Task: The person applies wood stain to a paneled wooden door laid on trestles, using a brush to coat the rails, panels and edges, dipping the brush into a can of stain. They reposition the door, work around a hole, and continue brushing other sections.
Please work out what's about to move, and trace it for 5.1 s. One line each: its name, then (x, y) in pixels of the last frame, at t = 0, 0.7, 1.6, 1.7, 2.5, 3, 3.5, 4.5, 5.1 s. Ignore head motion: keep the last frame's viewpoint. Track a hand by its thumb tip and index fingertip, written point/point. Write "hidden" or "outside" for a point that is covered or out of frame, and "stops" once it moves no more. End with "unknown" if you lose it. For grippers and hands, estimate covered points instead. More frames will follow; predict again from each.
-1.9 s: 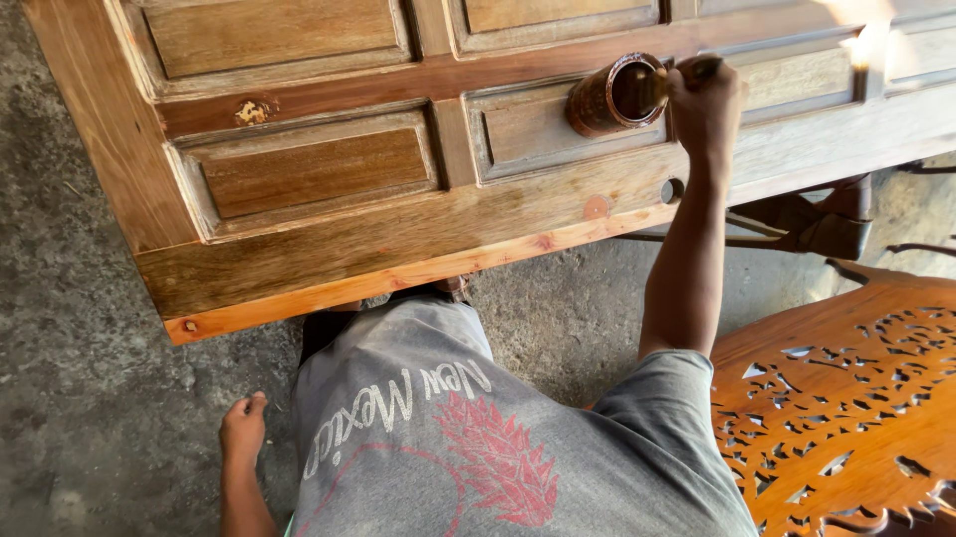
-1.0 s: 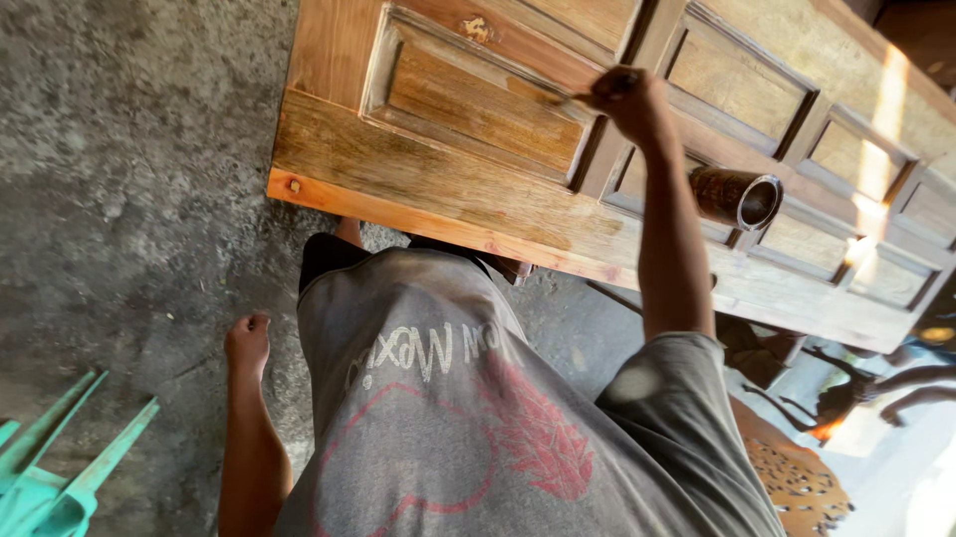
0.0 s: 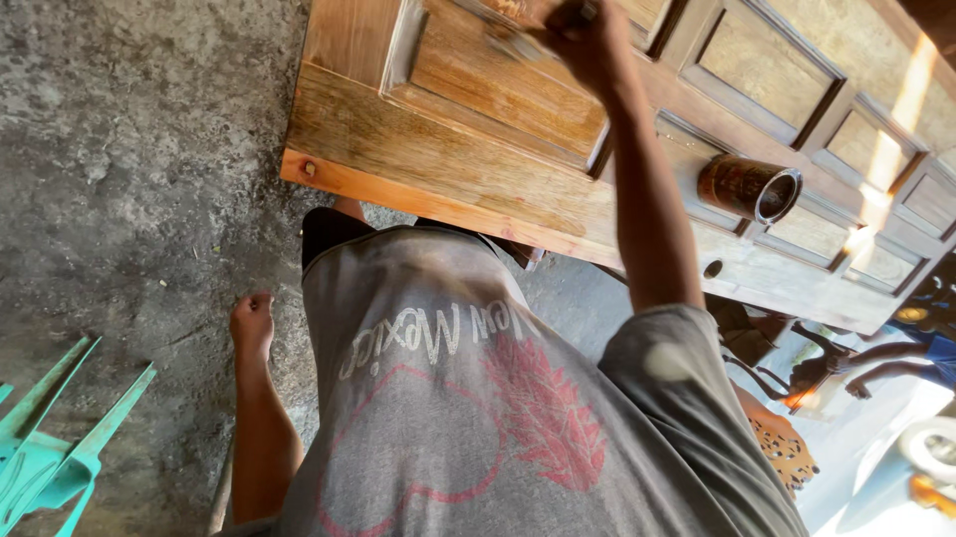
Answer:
flat paintbrush: (541, 33) hidden (444, 17) (421, 64) (403, 51) (401, 4) (413, 24) (434, 59) (642, 143)
left hand: (273, 275)/(269, 284) (245, 237)/(240, 248) (246, 232)/(241, 240) (246, 237)/(242, 245) (266, 260)/(267, 268) (262, 261)/(262, 267) (271, 266)/(271, 272) (257, 252)/(253, 256) (258, 226)/(253, 237)

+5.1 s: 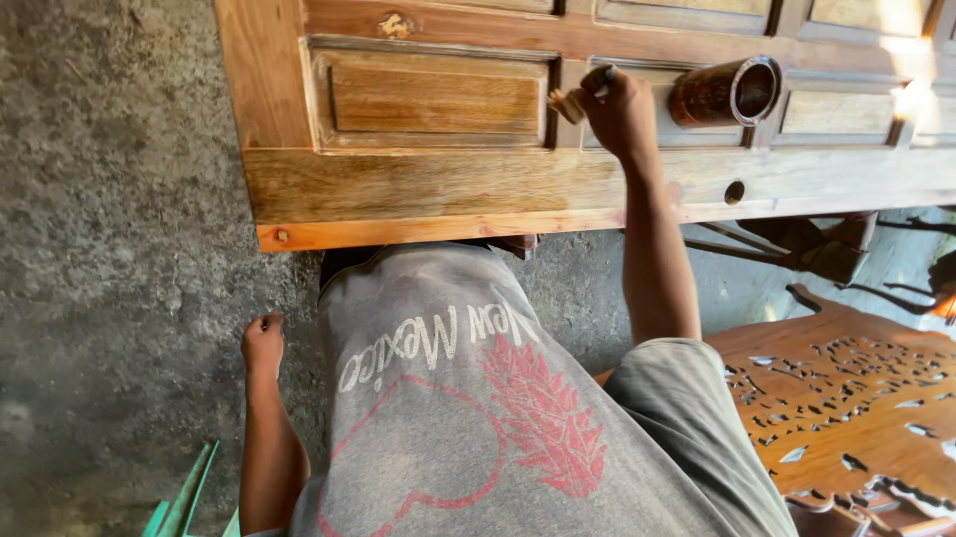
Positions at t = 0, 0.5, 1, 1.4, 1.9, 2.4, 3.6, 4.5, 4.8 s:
flat paintbrush: (583, 94) (574, 95) (463, 133) (652, 161) (587, 236) (686, 317) (833, 218) (725, 134) (747, 129)
can of wood stain: (726, 94) (726, 94) (726, 94) (726, 94) (726, 94) (726, 94) (728, 85) (550, 180) (567, 175)
left hand: (278, 300)/(279, 311) (288, 299)/(286, 310) (295, 305)/(295, 312) (305, 295)/(292, 300) (440, 243)/(435, 238) (499, 268)/(501, 254) (743, 115)/(722, 54) (574, 191)/(526, 166) (588, 196)/(543, 155)
right hand: (576, 89)/(585, 90) (558, 104)/(566, 104) (475, 136)/(470, 133) (645, 152)/(646, 155) (590, 237)/(593, 230) (690, 320)/(692, 313) (847, 221)/(841, 216) (740, 132)/(736, 123) (762, 127)/(758, 117)

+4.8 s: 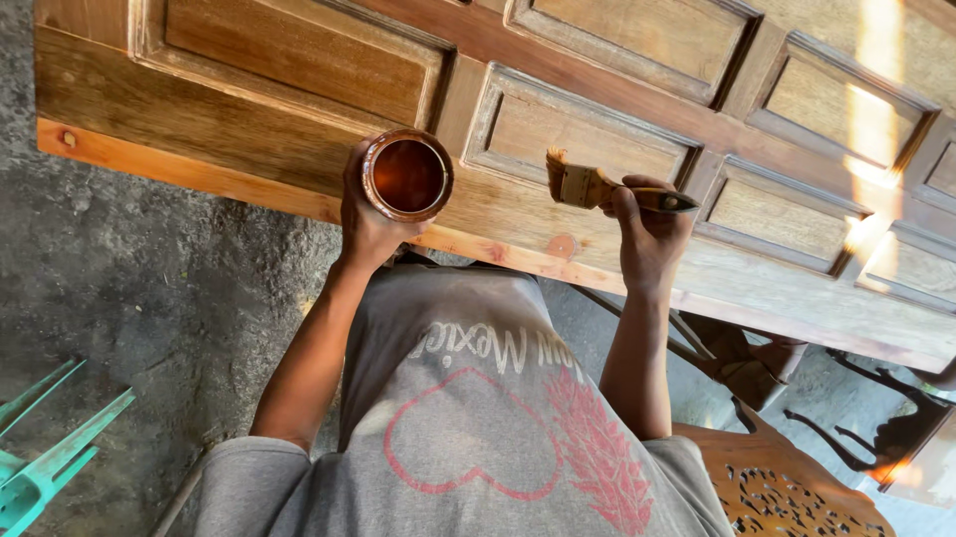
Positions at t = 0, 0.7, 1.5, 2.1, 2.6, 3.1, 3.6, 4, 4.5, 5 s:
flat paintbrush: (609, 189) (609, 220) (623, 175) (533, 241) (504, 235) (502, 237) (516, 241) (559, 231) (577, 159) (581, 146)
can of wood stain: (405, 178) (403, 195) (383, 223) (446, 211) (474, 229) (475, 230) (473, 224) (455, 198) (424, 185) (407, 201)
left hand: (432, 211)/(366, 143) (438, 228)/(379, 165) (423, 252)/(349, 192) (460, 247)/(410, 174) (485, 262)/(441, 191) (480, 266)/(444, 191) (476, 261)/(439, 186) (466, 231)/(416, 159) (451, 221)/(386, 149) (439, 233)/(372, 169)
right hand: (621, 192)/(626, 180) (613, 218)/(615, 214) (607, 174)/(616, 169) (538, 239)/(549, 232) (493, 238)/(498, 225) (493, 242)/(498, 225) (514, 242)/(522, 234) (572, 229)/(575, 219) (580, 159)/(586, 155) (589, 141)/(591, 139)

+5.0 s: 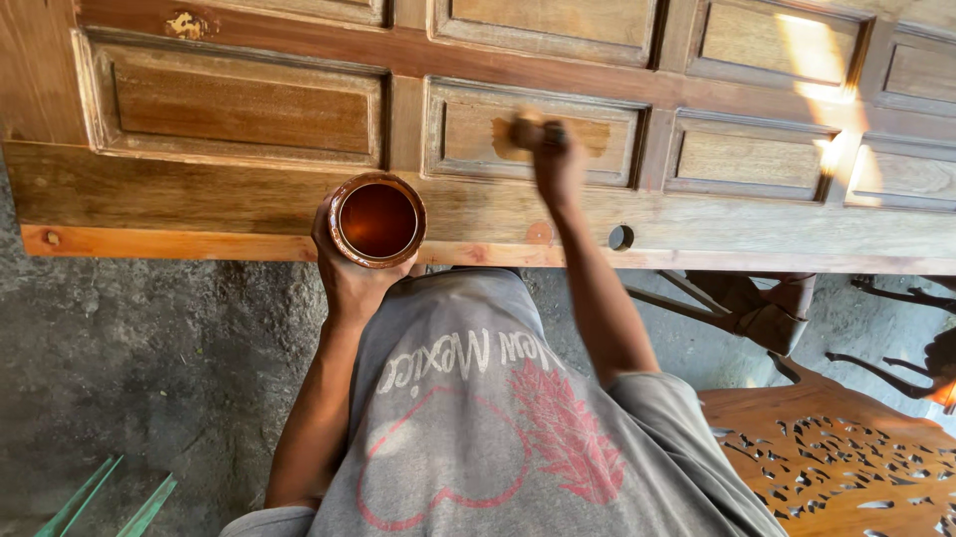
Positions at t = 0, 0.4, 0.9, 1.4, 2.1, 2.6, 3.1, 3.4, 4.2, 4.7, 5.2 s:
flat paintbrush: (535, 134) (555, 128) (651, 146) (641, 170) (534, 173) (488, 142) (468, 168) (592, 175) (622, 186) (612, 177) (488, 155)
can of wood stain: (375, 221) (367, 236) (355, 232) (359, 234) (357, 232) (354, 232) (357, 240) (358, 242) (371, 244) (374, 244) (365, 257)
left hand: (415, 246)/(333, 198) (408, 259)/(321, 214) (400, 261)/(313, 212) (400, 261)/(316, 212) (400, 260)/(317, 216) (399, 259)/(304, 216) (402, 260)/(309, 224) (404, 262)/(310, 226) (417, 268)/(328, 225) (419, 269)/(329, 228) (413, 276)/(317, 243)
right hand: (541, 127)/(543, 126) (540, 111)/(539, 112) (639, 123)/(639, 127) (633, 160)/(634, 158) (538, 171)/(540, 167) (485, 151)/(482, 150) (479, 167)/(475, 165) (574, 176)/(571, 174) (619, 193)/(610, 186) (616, 180)/(613, 180) (486, 159)/(487, 152)

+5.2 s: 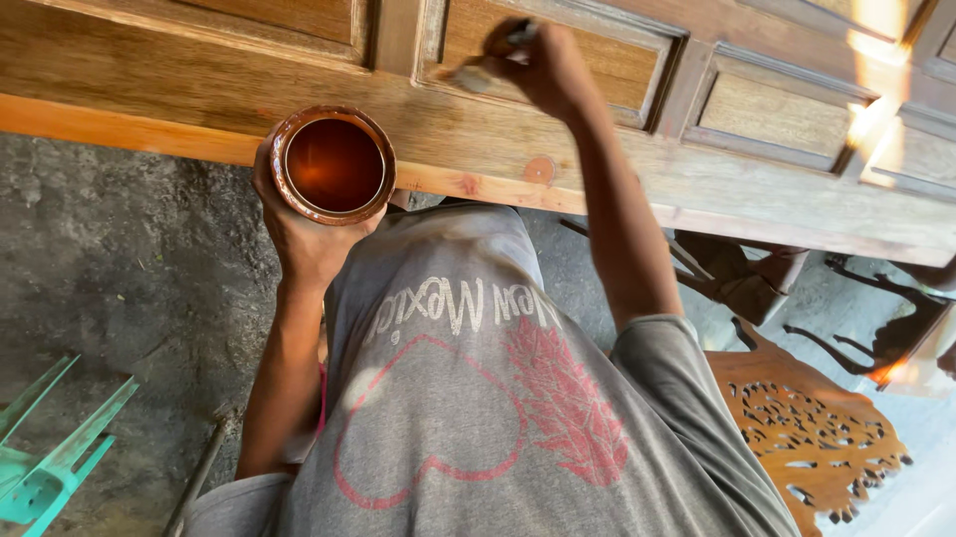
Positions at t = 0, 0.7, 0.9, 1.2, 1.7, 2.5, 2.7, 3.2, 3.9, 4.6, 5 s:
flat paintbrush: (490, 60) (530, 78) (618, 100) (492, 66) (539, 85) (618, 96) (480, 71) (580, 87) (469, 136) (485, 141) (547, 130)
can of wood stain: (332, 166) (348, 158) (359, 153) (362, 150) (370, 155) (378, 146) (377, 150) (394, 146) (452, 157) (450, 164) (421, 141)
left hand: (388, 196)/(271, 139) (400, 191)/(291, 134) (411, 185)/(304, 125) (414, 187)/(308, 120) (417, 193)/(321, 125) (424, 187)/(326, 116) (424, 186)/(327, 118) (431, 186)/(336, 112) (473, 193)/(400, 114) (471, 200)/(398, 122) (446, 183)/(367, 99)
right hand: (487, 65)/(490, 57) (523, 85)/(525, 76) (599, 100)/(603, 89) (495, 67)/(502, 61) (533, 83)/(541, 80) (610, 105)/(613, 89) (480, 85)/(488, 72) (573, 90)/(576, 77) (450, 141)/(471, 142) (468, 144)/(486, 149) (544, 124)/(546, 116)

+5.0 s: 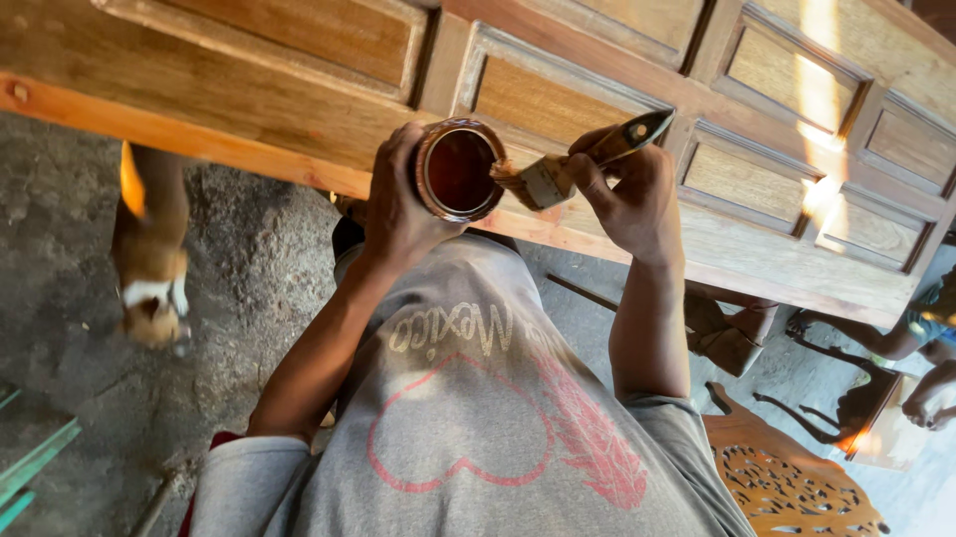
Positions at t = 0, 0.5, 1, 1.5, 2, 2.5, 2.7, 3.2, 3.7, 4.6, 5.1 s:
flat paintbrush: (575, 164) (515, 90) (477, 103) (515, 53) (499, 70) (486, 85) (485, 85) (480, 79) (487, 81) (508, 111) (497, 38)
can of wood stain: (459, 170) (409, 156) (391, 165) (385, 164) (385, 172) (382, 175) stops
left hand: (473, 210)/(421, 128) (443, 191)/(360, 119) (432, 196)/(339, 129) (425, 196)/(333, 132) (424, 200)/(337, 137) (423, 204)/(331, 143) stops
right hand: (574, 158)/(574, 153) (519, 89)/(524, 91) (475, 86)/(485, 96) (517, 63)/(509, 60) (503, 70)/(496, 70) (478, 86)/(479, 89) (475, 89)/(475, 86) (473, 85)/(473, 85) (479, 80)/(482, 82) (500, 109)/(505, 116) (490, 34)/(495, 17)

